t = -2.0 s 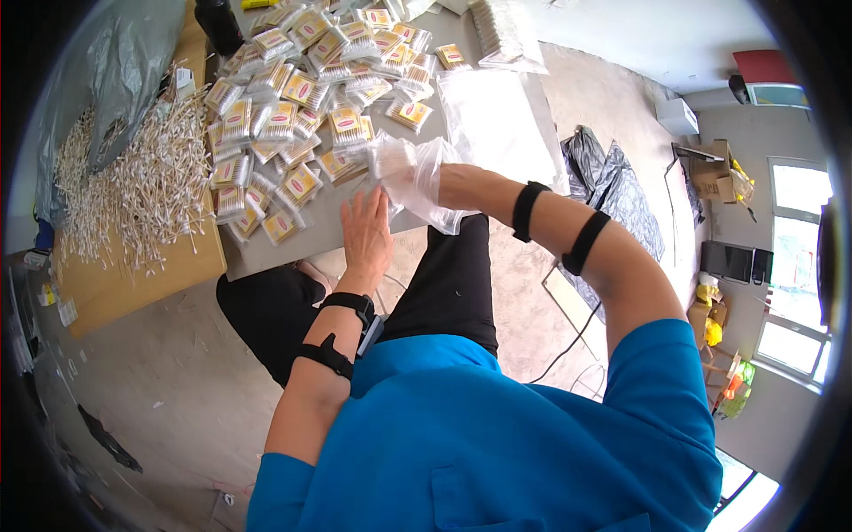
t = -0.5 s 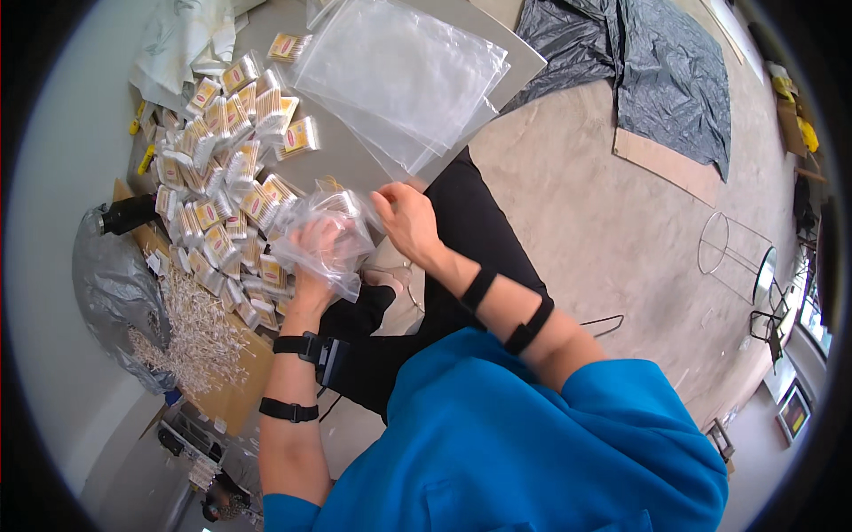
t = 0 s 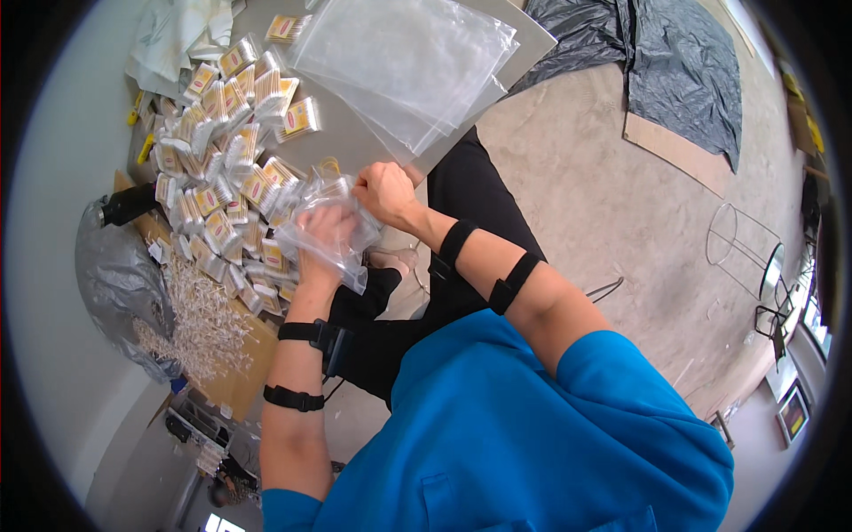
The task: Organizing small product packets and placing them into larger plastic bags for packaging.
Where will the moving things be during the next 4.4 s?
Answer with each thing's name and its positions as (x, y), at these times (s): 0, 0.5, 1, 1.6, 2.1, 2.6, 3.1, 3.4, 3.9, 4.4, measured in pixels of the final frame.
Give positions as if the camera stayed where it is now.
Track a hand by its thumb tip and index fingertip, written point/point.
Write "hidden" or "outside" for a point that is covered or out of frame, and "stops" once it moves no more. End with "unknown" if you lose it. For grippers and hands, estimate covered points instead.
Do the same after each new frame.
clear plastic bag: (329, 229) (322, 231) (331, 227) (340, 225) (333, 230) (331, 231) (338, 241) (323, 254) stops
stack of cotton swab packets: (338, 199) (339, 208) (339, 208) (340, 212) (342, 219) (352, 218) (361, 215) (360, 219) stops
left hand: (353, 232)/(354, 219) (339, 231)/(337, 219) (324, 275)/(313, 258) (340, 244)/(341, 243) (346, 284)/(347, 267) (352, 235)/(355, 221) (367, 231)/(365, 210) (349, 227)/(337, 201) (340, 218)/(335, 202) (339, 220)/(345, 196)
right hand: (359, 189)/(362, 189) (364, 225)/(369, 227) (376, 216)/(374, 204) (377, 214)/(391, 230) (358, 288)/(393, 240) (355, 286)/(364, 283) (343, 319)/(346, 309) (317, 337)/(316, 322) (391, 209)/(390, 204) (383, 224)/(387, 233)

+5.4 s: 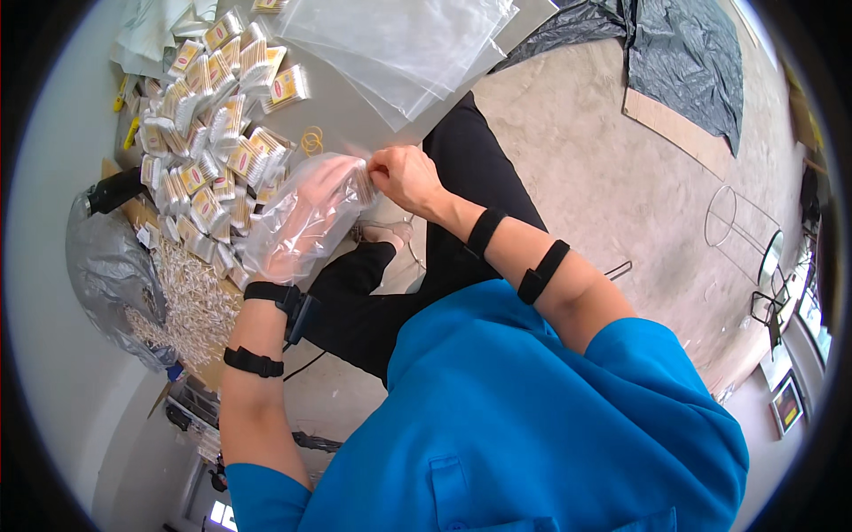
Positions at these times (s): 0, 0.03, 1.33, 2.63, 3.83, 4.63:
clear plastic bag: (309, 213) (307, 213) (304, 214) (310, 232) (314, 230) (325, 195)
stack of cotton swab packets: (351, 184) (351, 184) (329, 189) (297, 251) (328, 218) (362, 167)
left hand: (345, 192)/(355, 162) (344, 193)/(355, 163) (344, 198)/(340, 165) (273, 266)/(239, 255) (318, 251)/(279, 239) (309, 253)/(262, 242)
right hand: (379, 174)/(376, 174) (379, 174)/(375, 175) (301, 249)/(312, 172) (354, 204)/(347, 190) (366, 221)/(313, 214) (364, 147)/(360, 147)

